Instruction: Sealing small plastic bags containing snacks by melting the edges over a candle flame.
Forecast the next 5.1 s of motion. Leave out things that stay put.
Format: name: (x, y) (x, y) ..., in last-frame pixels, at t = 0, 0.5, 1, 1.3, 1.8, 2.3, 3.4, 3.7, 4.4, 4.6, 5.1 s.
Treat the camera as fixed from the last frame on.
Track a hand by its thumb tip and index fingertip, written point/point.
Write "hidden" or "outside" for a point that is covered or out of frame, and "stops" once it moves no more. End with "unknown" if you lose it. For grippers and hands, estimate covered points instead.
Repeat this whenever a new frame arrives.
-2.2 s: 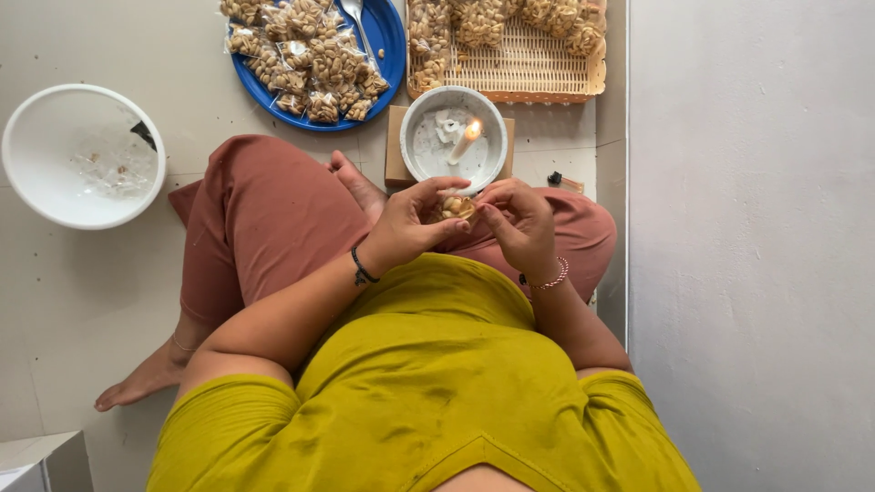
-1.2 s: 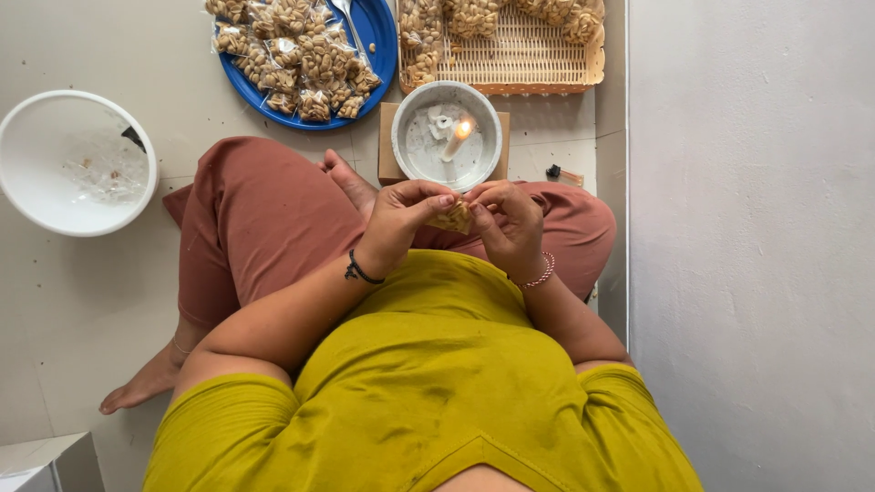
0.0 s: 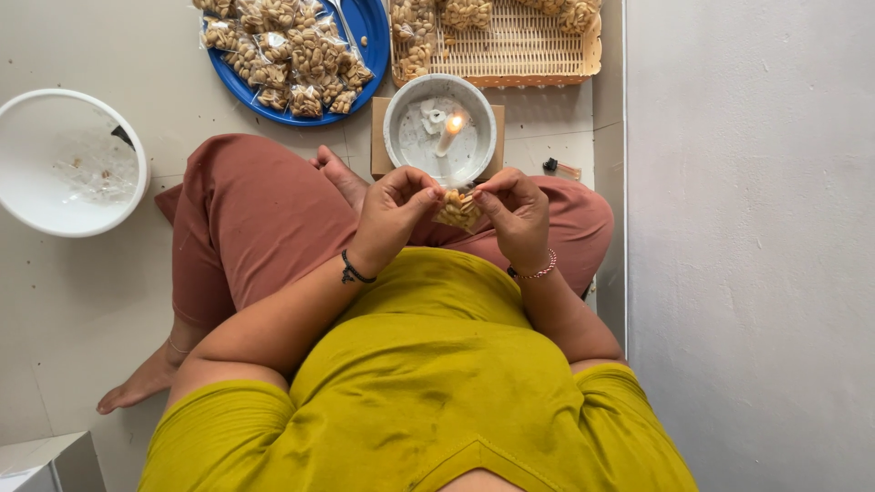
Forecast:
small clear bag of peanuts: (458, 209) (454, 213) (451, 217) (448, 219) (447, 221) (447, 222) (439, 207) (442, 195) (445, 167) stops
left hand: (436, 189)/(435, 188) (445, 194)/(444, 196) (452, 199)/(451, 194) (452, 198)/(451, 197) (440, 194)/(446, 186) (434, 194)/(433, 194) (440, 181)/(433, 169) (434, 168)/(435, 168) (433, 135)/(433, 137) stops
right hand: (478, 191)/(482, 190) (470, 196)/(475, 192) (463, 199)/(466, 195) (454, 201)/(457, 190) (465, 200)/(463, 191) (471, 201)/(464, 198) (463, 187)/(457, 186) (463, 175)/(462, 175) (476, 146)/(474, 146) (478, 144)/(477, 145) (480, 139)/(480, 140)

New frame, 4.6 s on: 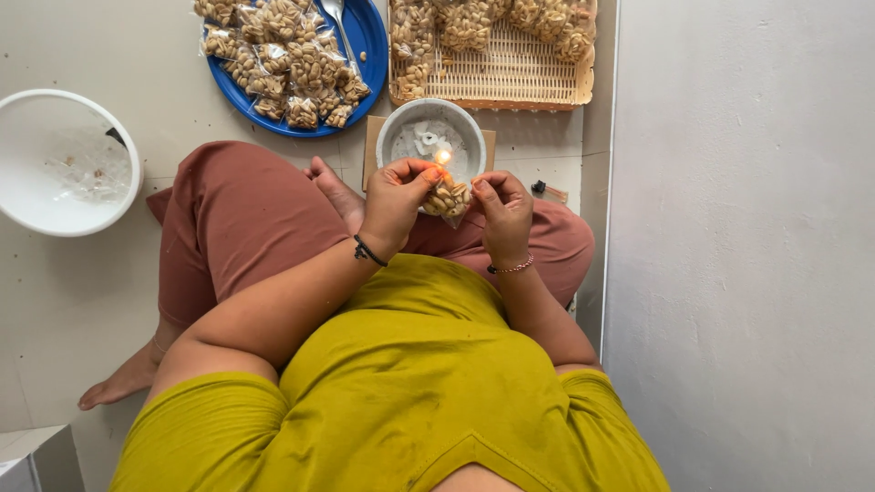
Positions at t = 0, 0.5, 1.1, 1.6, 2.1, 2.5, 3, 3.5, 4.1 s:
small clear bag of peanuts: (448, 198) (450, 195) (448, 187) (442, 191) (445, 185) (450, 185) (444, 182) stops
left hand: (437, 166)/(436, 169) (438, 163)/(436, 167) (435, 156)/(434, 157) (429, 164)/(424, 167) (433, 157)/(405, 147) (438, 153)/(409, 144) (429, 155)/(401, 145) (424, 154)/(397, 146) (421, 153)/(393, 147)
right hand: (479, 178)/(478, 179) (481, 173)/(481, 174) (478, 167)/(478, 167) (472, 169)/(472, 170) (478, 166)/(477, 167) (482, 165)/(480, 165) (475, 161)/(476, 162) (471, 160)/(473, 164) (467, 158)/(468, 162)

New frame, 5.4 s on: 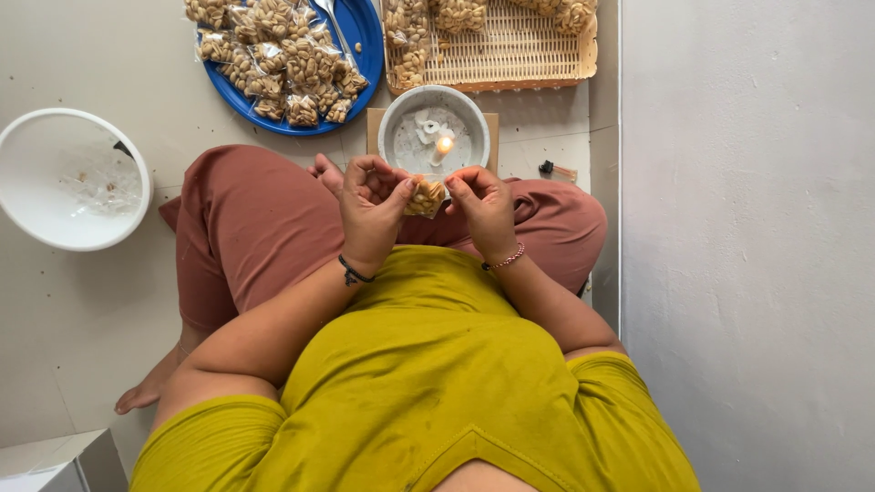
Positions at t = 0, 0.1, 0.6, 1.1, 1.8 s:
small clear bag of peanuts: (425, 197) (425, 195) (428, 183) (421, 182) (437, 218)
left hand: (413, 177)/(387, 171) (410, 174)/(384, 168) (408, 160)/(381, 158) (399, 157)/(373, 156) (427, 198)/(409, 181)
right hand: (451, 179)/(449, 182) (447, 175)/(448, 178) (451, 160)/(453, 164) (444, 157)/(449, 165) (456, 199)/(455, 199)

